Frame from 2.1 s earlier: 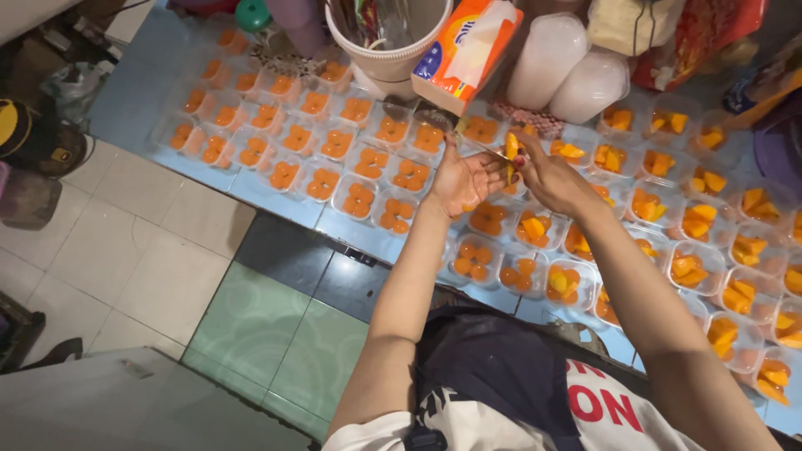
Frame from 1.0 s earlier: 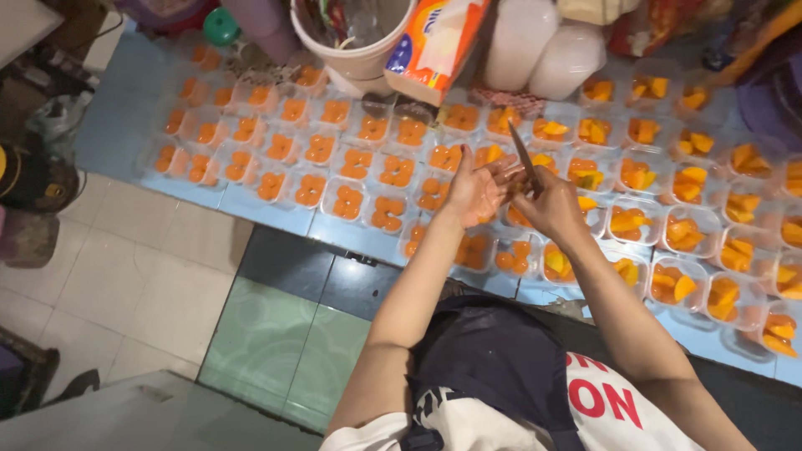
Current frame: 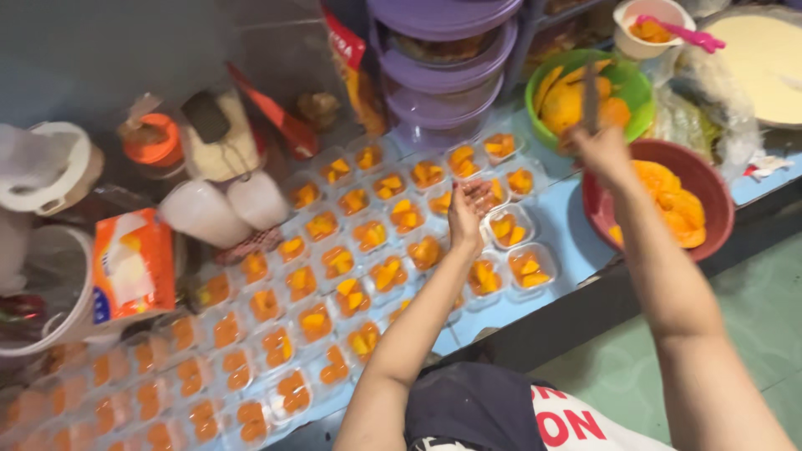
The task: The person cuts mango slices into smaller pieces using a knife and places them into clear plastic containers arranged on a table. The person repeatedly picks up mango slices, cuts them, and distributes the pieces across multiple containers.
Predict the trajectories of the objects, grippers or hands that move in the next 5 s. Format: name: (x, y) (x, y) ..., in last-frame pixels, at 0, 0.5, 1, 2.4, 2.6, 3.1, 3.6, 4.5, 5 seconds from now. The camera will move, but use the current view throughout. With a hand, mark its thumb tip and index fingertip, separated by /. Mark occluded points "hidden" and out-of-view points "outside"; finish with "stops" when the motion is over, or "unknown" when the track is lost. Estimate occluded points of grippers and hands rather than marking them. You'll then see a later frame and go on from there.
red-handled knife: (590, 110) outside (723, 42) (691, 190) (675, 204) (675, 190) (659, 173) (656, 140) (496, 173)
long mango slice: hidden hidden hidden (612, 201) (624, 188) (643, 178) (649, 173) (633, 170) (461, 200)
left hand: (455, 186)/(480, 182) (552, 191)/(564, 196) (620, 201)/(609, 189) (606, 187)/(610, 170) (617, 198)/(626, 181) (633, 196)/(624, 184) (637, 184)/(643, 183) (639, 164)/(643, 166) (440, 178)/(452, 176)
right hand: (573, 131)/(569, 133) (686, 13)/(680, 9) (705, 71)/(693, 66) (674, 204)/(676, 199) (663, 187)/(654, 194) (647, 185)/(657, 163) (676, 179)/(686, 151) (669, 149)/(673, 152) (501, 160)/(501, 171)

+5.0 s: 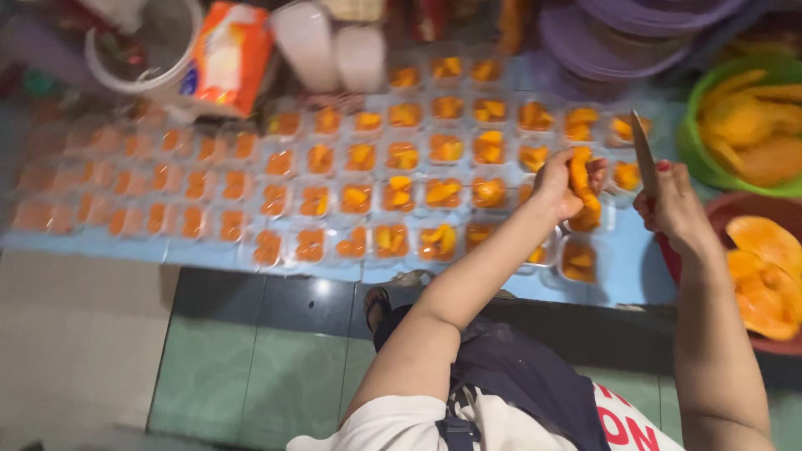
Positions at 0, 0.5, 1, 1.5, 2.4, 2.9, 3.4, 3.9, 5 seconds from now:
red-handled knife: (648, 173) (411, 143) (283, 113) (294, 155) (292, 144) (266, 167) (266, 166) (269, 161) (710, 171)
long mango slice: (581, 183) (374, 155) (280, 169) (254, 143) (261, 173) (265, 170) (278, 176) (272, 170) (581, 210)
left hand: (575, 150)/(589, 153) (358, 141)/(360, 129) (265, 157)/(271, 146) (249, 138)/(244, 117) (263, 181)/(273, 152) (267, 179)/(277, 157) (283, 174)/(289, 158) (279, 171)/(284, 149) (585, 172)/(621, 187)
right hand: (666, 162)/(653, 174) (406, 120)/(412, 149) (294, 118)/(299, 110) (272, 170)/(281, 162) (272, 154)/(285, 150) (270, 168)/(274, 145) (277, 174)/(280, 147) (275, 165)/(268, 132) (710, 174)/(745, 152)

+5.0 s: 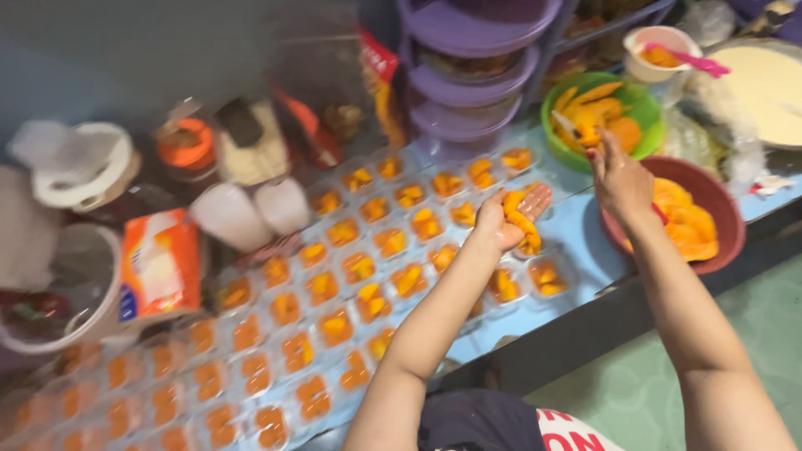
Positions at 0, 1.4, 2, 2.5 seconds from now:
red-handled knife: (589, 150) (615, 149) (609, 162) (625, 138)
long mango slice: (520, 220) (597, 182) (599, 191) hidden
left hand: (505, 191)/(537, 189) (609, 163)/(620, 149) (613, 167)/(625, 161) (621, 159)/(625, 155)
right hand: (590, 153)/(602, 129) (632, 151)/(620, 128) (621, 167)/(632, 141) (639, 152)/(654, 129)

